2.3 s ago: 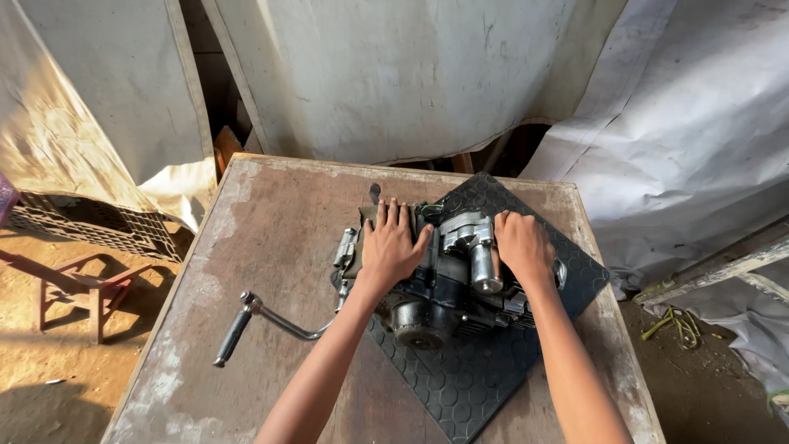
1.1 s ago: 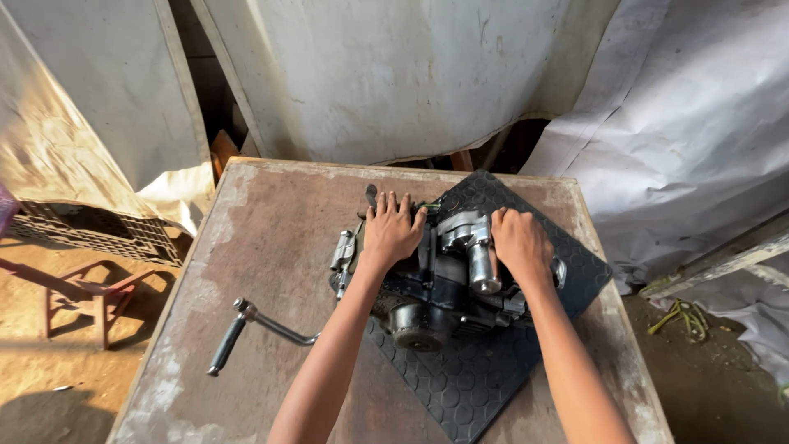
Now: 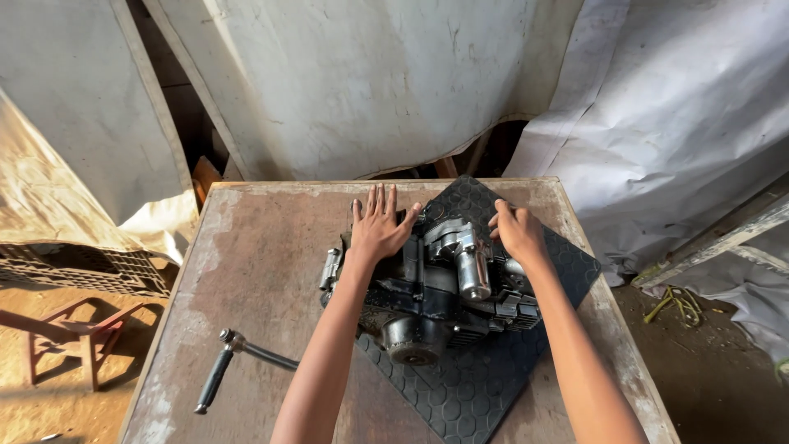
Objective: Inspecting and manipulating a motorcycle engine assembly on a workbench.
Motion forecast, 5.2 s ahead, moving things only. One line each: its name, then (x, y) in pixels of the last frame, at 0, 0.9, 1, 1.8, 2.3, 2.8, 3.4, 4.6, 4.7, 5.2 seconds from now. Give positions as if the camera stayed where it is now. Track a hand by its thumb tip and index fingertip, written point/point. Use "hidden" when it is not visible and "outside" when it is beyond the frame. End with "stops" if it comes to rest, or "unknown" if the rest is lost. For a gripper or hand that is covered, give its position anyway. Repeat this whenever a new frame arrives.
olive-green cleaning cloth: (374, 237) (363, 255) (360, 257) (376, 253) (366, 250) (365, 249) (370, 250) (374, 250) (366, 248) (363, 268)
left hand: (419, 211)/(392, 189) (410, 251)/(386, 225) (407, 262)/(384, 234) (406, 210)/(388, 208) (416, 256)/(393, 227) (405, 235)/(386, 215) (412, 230)/(385, 213) (411, 223)/(393, 217) (412, 231)/(390, 217) (416, 282)/(393, 243)
right hand: (498, 204)/(489, 229) (468, 225)/(473, 231) (470, 224)/(473, 236) (475, 237)/(470, 226) (479, 234)/(471, 217) (479, 240)/(468, 219) (477, 238)/(468, 225) stops

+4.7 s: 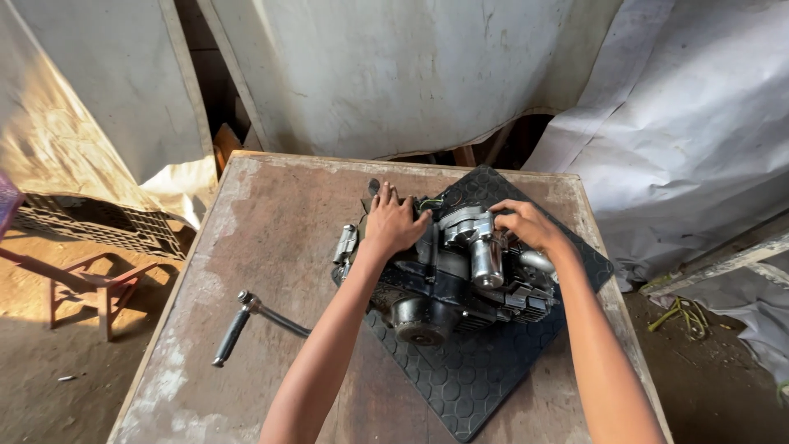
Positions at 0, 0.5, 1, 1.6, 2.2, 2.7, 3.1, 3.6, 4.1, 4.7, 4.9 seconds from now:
olive-green cleaning cloth: (382, 227) (379, 245) (391, 229) (385, 233) (385, 245) (395, 226) (389, 232) (387, 253) (397, 229) (389, 232) (381, 235)
left hand: (429, 214)/(409, 198) (430, 263)/(411, 223) (425, 207)/(416, 194) (423, 219)/(414, 201) (429, 254)/(417, 223) (435, 195)/(419, 187) (433, 219)/(416, 200) (438, 276)/(417, 235) (438, 187)/(415, 176) (433, 212)/(411, 197) (427, 243)/(410, 213)

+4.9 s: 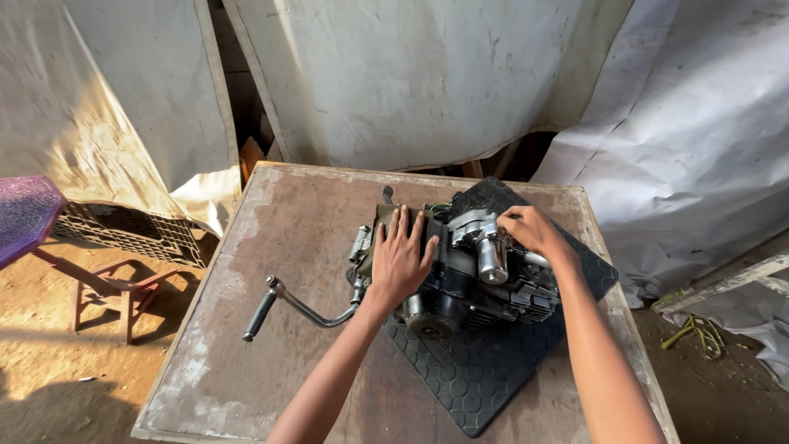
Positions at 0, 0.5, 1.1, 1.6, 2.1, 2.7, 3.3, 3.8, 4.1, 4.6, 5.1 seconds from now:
olive-green cleaning cloth: (392, 232) (403, 230) (396, 227) (399, 238) (398, 236) (386, 240) (386, 239) (390, 228) (381, 238) (377, 240) (387, 231)
left hand: (434, 239)/(420, 213) (445, 206)/(430, 195) (440, 196)/(421, 195) (433, 258)/(423, 223) (418, 210)/(420, 203) (400, 217)/(400, 200) (397, 227)/(396, 206) (407, 201)/(410, 199) (395, 225)/(401, 201) (392, 238)/(394, 216) (409, 194)/(409, 205)

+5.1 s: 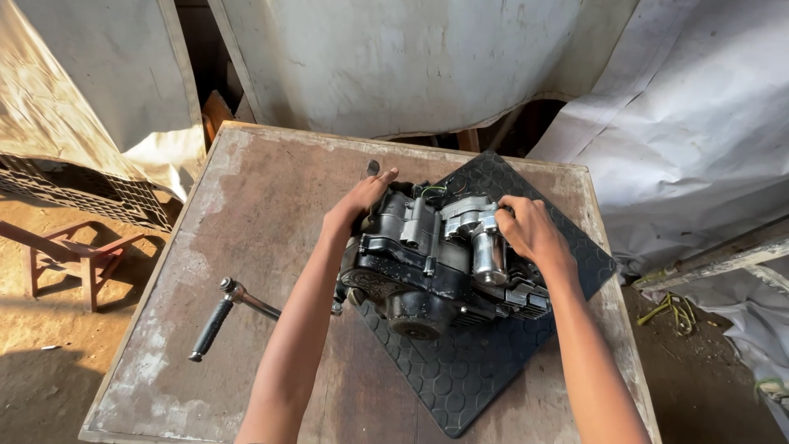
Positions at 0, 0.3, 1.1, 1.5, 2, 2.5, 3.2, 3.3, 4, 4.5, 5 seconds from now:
olive-green cleaning cloth: (369, 212) (357, 216) (342, 235) (371, 205) (355, 217) (332, 244) (370, 212) (366, 217) (348, 242) (385, 212) (360, 226)
left hand: (394, 171)/(394, 182) (391, 189)/(397, 177) (373, 240)/(370, 208) (404, 170)/(397, 167) (388, 187)/(390, 177) (354, 240)/(364, 211) (406, 169)/(399, 173) (399, 173)/(398, 167) (389, 248)/(383, 211) (422, 171)/(400, 163) (412, 211)/(392, 185)

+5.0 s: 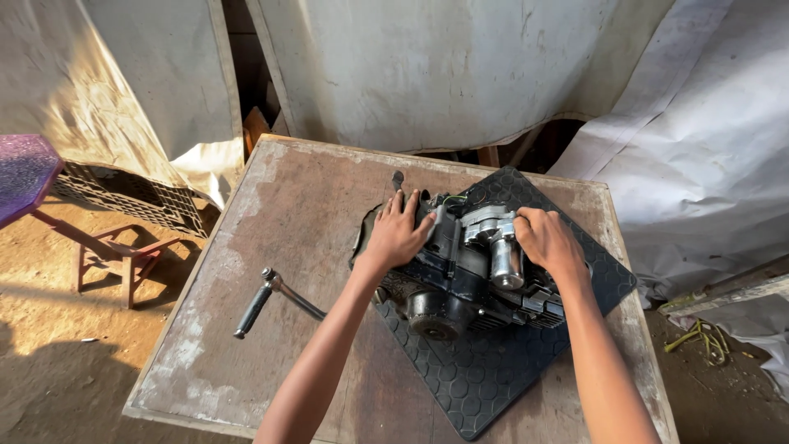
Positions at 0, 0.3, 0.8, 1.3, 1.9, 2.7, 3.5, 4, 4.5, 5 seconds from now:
olive-green cleaning cloth: (385, 228) (382, 238) (401, 223) (384, 234) (391, 224) (387, 237) (406, 217) (406, 228) stops
left hand: (434, 215)/(415, 192) (426, 244)/(408, 211) (416, 185)/(424, 180) (403, 219)/(404, 197) (425, 206)/(416, 186) (419, 223)/(415, 201) (446, 187)/(428, 172) (402, 228)/(399, 199) (427, 196)/(424, 187) (425, 198)/(415, 184)

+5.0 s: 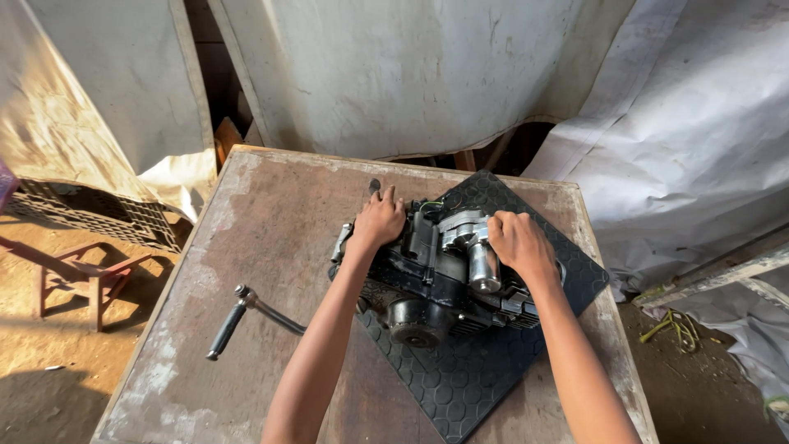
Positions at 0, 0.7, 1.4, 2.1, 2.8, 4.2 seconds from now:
left hand: (402, 202)/(391, 189) (402, 205)/(395, 184) (397, 204)/(394, 189) (405, 200)/(398, 182) (409, 195)/(403, 176) (417, 198)/(399, 204)

